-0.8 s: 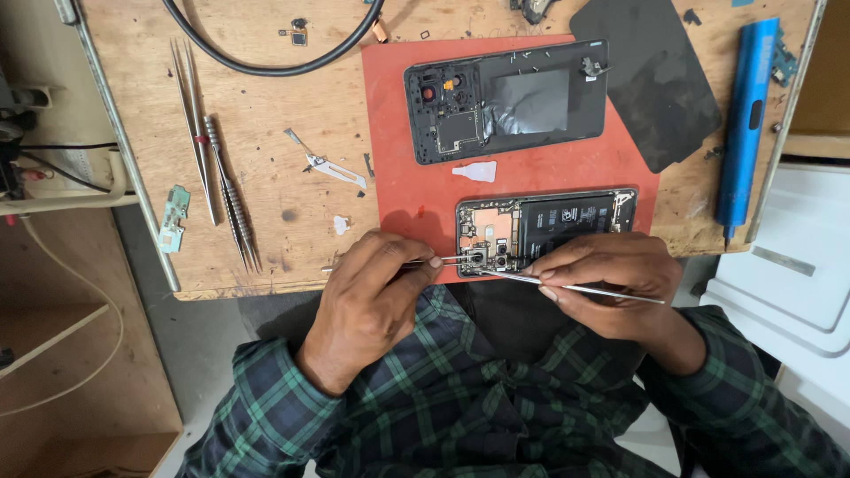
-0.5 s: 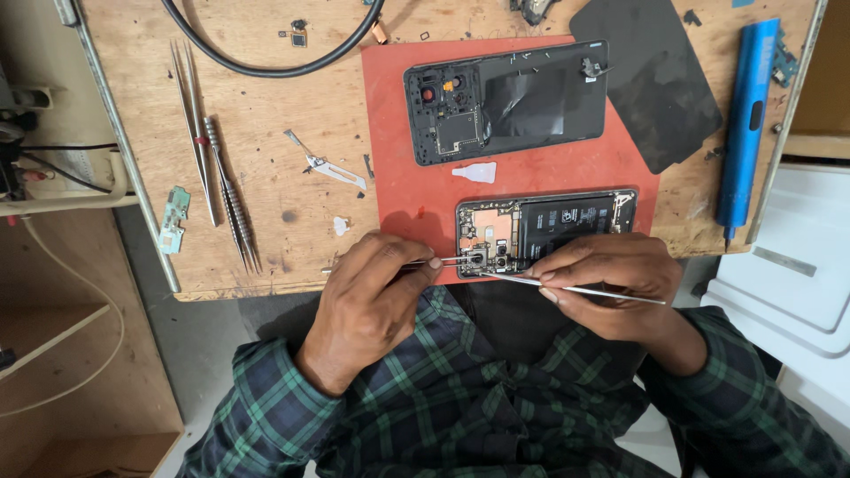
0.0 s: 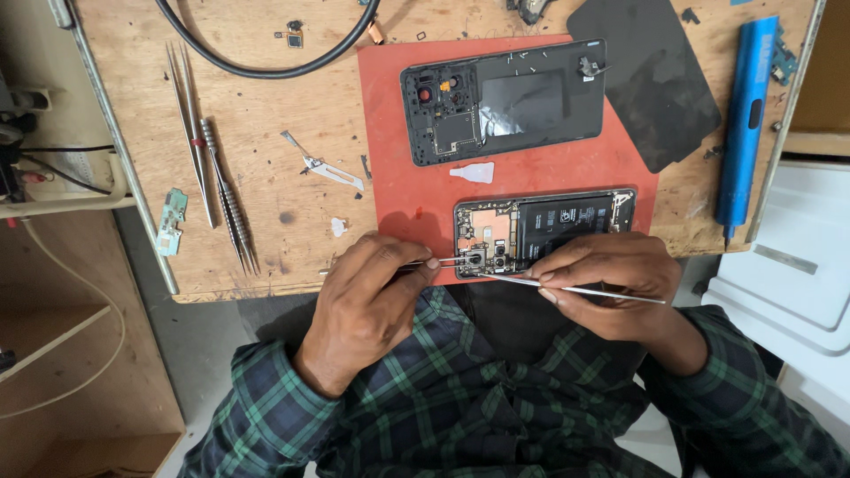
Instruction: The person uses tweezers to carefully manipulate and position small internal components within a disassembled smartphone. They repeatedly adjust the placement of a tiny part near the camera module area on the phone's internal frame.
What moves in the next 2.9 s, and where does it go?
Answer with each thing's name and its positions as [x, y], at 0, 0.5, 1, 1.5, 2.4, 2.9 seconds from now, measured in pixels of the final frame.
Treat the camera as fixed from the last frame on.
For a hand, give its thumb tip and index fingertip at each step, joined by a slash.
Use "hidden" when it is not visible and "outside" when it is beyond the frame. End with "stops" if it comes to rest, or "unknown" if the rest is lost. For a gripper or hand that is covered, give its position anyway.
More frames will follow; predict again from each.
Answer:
slim silver tweezers: [405, 264] [404, 265] [402, 264] [397, 263] [321, 243] [317, 245]
long thin metal pick tool: [571, 288] [571, 288] [570, 289] [571, 289] [633, 165] [635, 155]
left hand: [425, 278]/[433, 263] [426, 279]/[432, 264] [420, 281]/[428, 264] [406, 279]/[424, 263] [322, 261]/[340, 242] [320, 263]/[336, 245]
right hand: [542, 288]/[550, 277] [542, 288]/[548, 278] [541, 289]/[549, 279] [540, 290]/[548, 280] [666, 198]/[647, 175] [544, 273]/[550, 204]

